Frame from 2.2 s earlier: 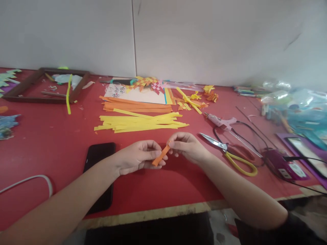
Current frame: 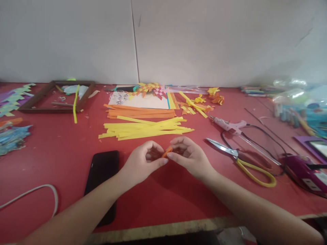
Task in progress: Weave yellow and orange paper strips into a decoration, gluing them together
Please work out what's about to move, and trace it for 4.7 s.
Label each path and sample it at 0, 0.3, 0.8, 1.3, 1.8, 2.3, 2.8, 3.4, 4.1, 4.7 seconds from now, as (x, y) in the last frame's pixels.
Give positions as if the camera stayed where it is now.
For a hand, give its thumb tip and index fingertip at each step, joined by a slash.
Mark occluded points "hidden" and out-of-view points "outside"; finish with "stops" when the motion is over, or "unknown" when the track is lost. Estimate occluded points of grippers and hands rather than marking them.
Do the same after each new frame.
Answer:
short orange paper strips: (167, 152) (166, 152) (162, 163) (165, 162) (161, 170) (163, 164) (163, 167) (164, 169) (164, 168) (165, 165)
left hand: (169, 159)/(161, 154) (165, 153)/(160, 152) (163, 155)/(161, 152) (163, 154)/(164, 151) (163, 159)/(162, 159) (162, 152)/(162, 152) stops
right hand: (168, 153)/(173, 146) (169, 152)/(171, 145) (169, 151)/(171, 153) (174, 145)/(172, 150) (166, 157)/(168, 158) (173, 145)/(176, 150) (172, 148)/(174, 151) (168, 156)/(169, 157) (168, 155)/(168, 148) (171, 151)/(173, 147)

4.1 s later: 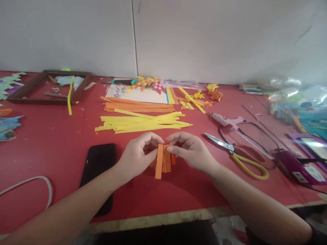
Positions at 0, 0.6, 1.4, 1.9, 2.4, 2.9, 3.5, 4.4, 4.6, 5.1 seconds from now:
short orange paper strips: (162, 160) (163, 157) (162, 159) (163, 159) (164, 159) (163, 156) (162, 157) (156, 154) (160, 162) (162, 163)
short orange paper strips: hidden hidden hidden hidden hidden (172, 153) (167, 143) (183, 149) stops
left hand: (161, 148)/(162, 146) (160, 147)/(160, 142) (161, 148)/(160, 147) (160, 148)/(160, 146) (159, 147)/(161, 145) (159, 146)/(159, 142) (161, 149)/(159, 146) (159, 142)/(154, 137) (162, 151)/(161, 146) (161, 151)/(161, 145)
right hand: (167, 148)/(167, 141) (170, 144)/(172, 140) (167, 148)/(171, 143) (170, 145)/(171, 141) (168, 148)/(168, 141) (170, 143)/(172, 136) (168, 147)/(172, 140) (179, 141)/(180, 137) (179, 136)/(178, 138) (167, 150)/(164, 149)

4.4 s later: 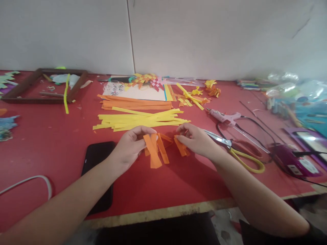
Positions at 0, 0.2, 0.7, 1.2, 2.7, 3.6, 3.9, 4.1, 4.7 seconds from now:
short orange paper strips: (154, 150) (158, 158) (160, 159) (159, 153) (178, 146) (160, 161) stops
short orange paper strips: (181, 145) (181, 146) (180, 147) (172, 140) hidden (209, 122) stops
bunch of long yellow paper strips: hidden hidden hidden hidden hidden hidden (151, 117) (145, 114) (139, 118)
left hand: (157, 138)/(152, 134) (160, 148)/(159, 143) (159, 147)/(159, 142) (159, 143)/(159, 135) (173, 176)/(178, 148) (157, 141)/(160, 146) (141, 122)/(149, 133) (141, 118)/(141, 125) (128, 117)/(128, 117)
right hand: (177, 137)/(178, 134) (177, 132)/(176, 135) (165, 147)/(162, 146) (175, 142)/(172, 142) unknown

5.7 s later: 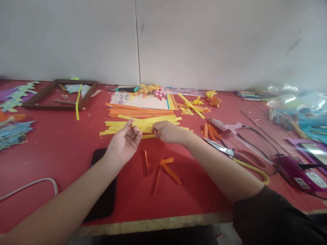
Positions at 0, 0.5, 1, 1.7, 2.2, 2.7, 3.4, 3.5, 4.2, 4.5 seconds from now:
bunch of long yellow paper strips: (146, 122) (145, 123) (150, 131) (152, 129) (156, 106) (165, 137) (157, 143) (151, 141) (156, 136) (155, 140)
left hand: (130, 124)/(132, 119) (131, 126)/(132, 120) (137, 129)/(137, 127) (139, 128)/(138, 126) (139, 124)/(138, 123) (154, 138)/(156, 133) (156, 136)/(157, 137) (153, 135)/(155, 134) (150, 130)/(157, 130) (151, 132)/(158, 128)
right hand: (159, 135)/(153, 136) (159, 134)/(156, 136) (157, 132)/(156, 132) (157, 131)/(155, 133) (174, 102)/(171, 99) (167, 118)/(175, 121) (155, 141)/(164, 146) (155, 141)/(165, 143) (152, 118)/(158, 120) (147, 136)/(158, 139)

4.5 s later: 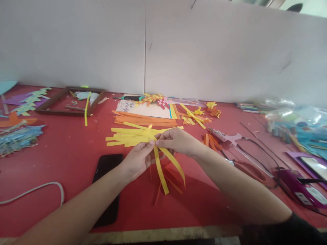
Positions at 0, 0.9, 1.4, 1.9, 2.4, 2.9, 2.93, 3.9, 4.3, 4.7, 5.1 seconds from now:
bunch of long yellow paper strips: (159, 148) (144, 142) (147, 151) (156, 164) (168, 167) (166, 172) (165, 173) (162, 166) stops
left hand: (156, 141)/(162, 137) (131, 132)/(135, 120) (143, 138)/(151, 131) (160, 151)/(166, 154) (157, 147)/(165, 150) (160, 144)/(161, 151) (160, 145)/(161, 152) (165, 147)/(159, 152) (166, 150)/(159, 153) (164, 150)/(155, 152) (166, 154)/(161, 153)
right hand: (152, 145)/(162, 148) (159, 167)/(165, 156) (169, 180)/(166, 183) (160, 131)/(160, 141) (167, 157)/(161, 151) (161, 159)/(162, 169) (160, 159)/(161, 170) (163, 149)/(160, 138) (162, 149)/(162, 141) (163, 145)/(165, 146) (162, 145)/(164, 150)

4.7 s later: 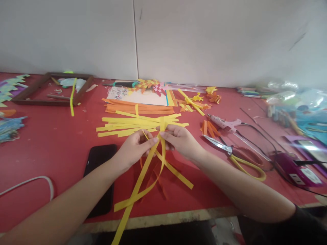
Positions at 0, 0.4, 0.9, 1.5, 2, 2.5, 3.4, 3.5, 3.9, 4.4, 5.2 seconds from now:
short orange paper strips: (159, 178) (159, 178) (159, 178) (159, 178) (159, 178) (159, 178) (159, 178) (159, 178) (151, 172) (171, 161) (181, 160)
bunch of long yellow paper strips: (156, 152) (156, 155) (156, 158) (155, 155) (156, 161) (150, 163) (145, 165) (142, 162) (125, 168) (128, 165) (139, 170)
left hand: (159, 138)/(150, 140) (161, 143)/(156, 141) (164, 146)/(156, 147) (161, 141)/(156, 143) (153, 146)/(156, 155) (153, 151)/(156, 169) (160, 141)/(162, 145) (154, 136)/(155, 138) (134, 123)/(131, 126) (141, 128)/(140, 131) (152, 135)/(156, 138)
right hand: (158, 133)/(160, 134) (157, 133)/(159, 138) (163, 126)/(162, 119) (164, 127)/(170, 119) (168, 135)/(166, 119) (164, 136)/(167, 124) (164, 129)/(168, 119) (166, 129)/(167, 121) (151, 186)/(141, 188) (163, 155)/(170, 160) (160, 131)/(164, 121)

